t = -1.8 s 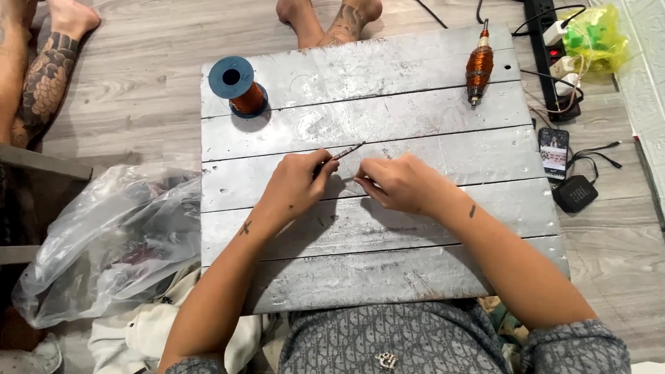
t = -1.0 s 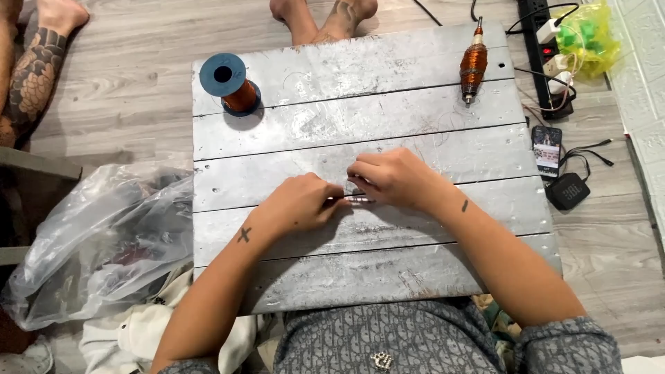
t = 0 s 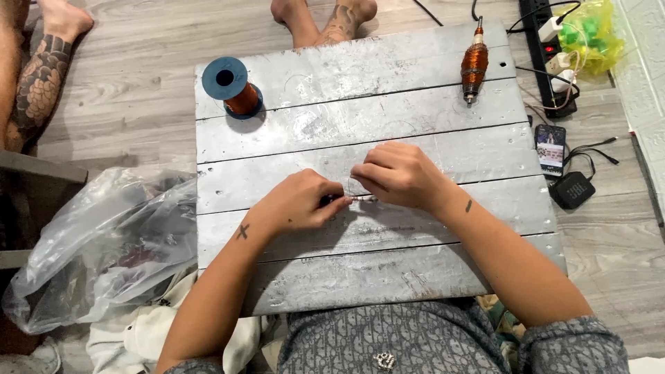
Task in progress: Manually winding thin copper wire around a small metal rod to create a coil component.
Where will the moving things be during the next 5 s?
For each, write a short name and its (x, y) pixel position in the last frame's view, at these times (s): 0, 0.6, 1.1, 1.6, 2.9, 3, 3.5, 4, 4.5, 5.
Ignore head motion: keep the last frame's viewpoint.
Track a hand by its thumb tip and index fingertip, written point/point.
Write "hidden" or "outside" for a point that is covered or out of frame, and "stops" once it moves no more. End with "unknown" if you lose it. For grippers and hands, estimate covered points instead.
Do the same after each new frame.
small metal rod: (356, 197) (347, 185) (344, 158) (359, 199) (338, 153) (334, 145) (358, 188) (329, 145) (354, 184) (323, 133)
thin copper wire strand: (351, 183) (349, 179) (348, 172) (355, 181) (341, 172) (343, 171) (357, 173) (339, 167) (352, 167) (333, 167)
left hand: (345, 196)/(332, 209) (345, 187)/(327, 206) (333, 166)/(323, 175) (349, 197)/(335, 208) (327, 161)/(318, 171) (324, 153)/(319, 168) (351, 197)/(339, 205) (318, 153)/(316, 171) (342, 190)/(331, 195) (313, 141)/(310, 163)
right hand: (356, 169)/(360, 175) (355, 181)/(352, 180) (354, 182)/(353, 179) (361, 171)/(359, 170) (350, 181)/(349, 179) (354, 179)/(350, 178) (363, 167)/(364, 166) (351, 176)/(348, 176) (356, 161)/(360, 158) (342, 175)/(340, 174)

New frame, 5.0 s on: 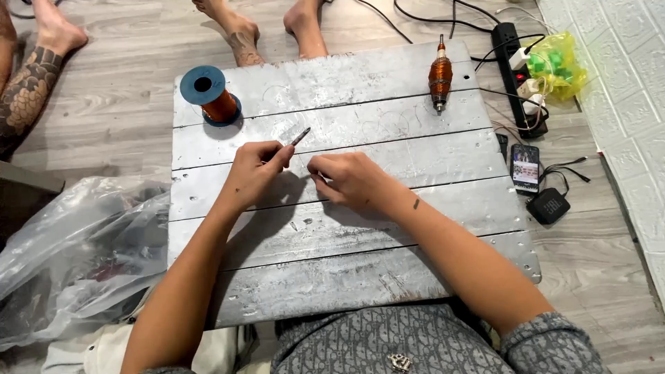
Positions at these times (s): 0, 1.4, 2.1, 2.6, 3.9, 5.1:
small metal rod: (298, 139) (333, 187) (332, 184) (342, 191) (322, 179) (307, 148)
thin copper wire strand: (308, 171) (325, 174) (321, 175) (325, 181) (326, 169) (313, 174)
left hand: (289, 146)/(286, 169) (323, 193)/(308, 197) (327, 187)/(318, 207) (334, 197)/(331, 202) (316, 184)/(308, 203) (298, 156)/(295, 181)
right hand: (315, 178)/(314, 177) (330, 167)/(330, 166) (325, 174)/(323, 172) (323, 183)/(321, 179) (336, 165)/(337, 161) (322, 180)/(323, 183)

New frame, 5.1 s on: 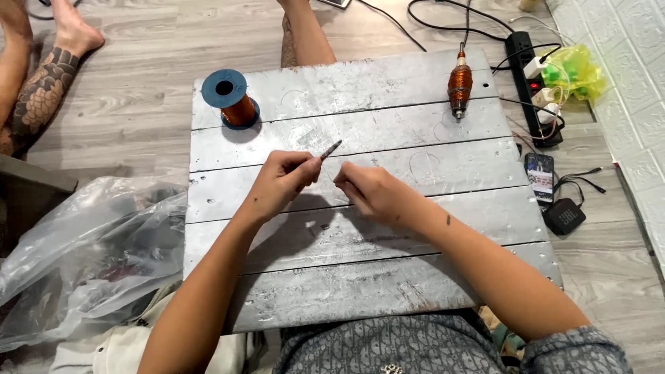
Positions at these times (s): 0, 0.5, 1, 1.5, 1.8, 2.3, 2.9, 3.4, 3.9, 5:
small metal rod: (328, 152) (331, 161) (343, 199) (335, 163) (348, 212) (343, 189) (338, 204) (334, 149) (344, 198) (324, 189)
thin copper wire strand: (332, 178) (338, 185) (341, 192) (339, 184) (345, 192) (341, 192) (339, 201) (338, 176) (340, 187) (328, 188)
left hand: (319, 159)/(314, 184) (319, 169)/(315, 185) (330, 203)/(326, 216) (324, 169)/(323, 192) (336, 215)/(332, 231) (333, 195)/(330, 212) (323, 204)/(318, 218) (324, 159)/(325, 179) (332, 198)/(333, 213) (319, 193)/(319, 195)
right hand: (342, 184)/(343, 187) (344, 188)/(349, 189) (348, 189)/(353, 192) (347, 187)/(351, 189) (350, 185)/(354, 186) (348, 192)/(344, 190) (347, 200)/(347, 199) (345, 177)/(341, 174) (342, 180)/(345, 181) (341, 195)/(338, 188)

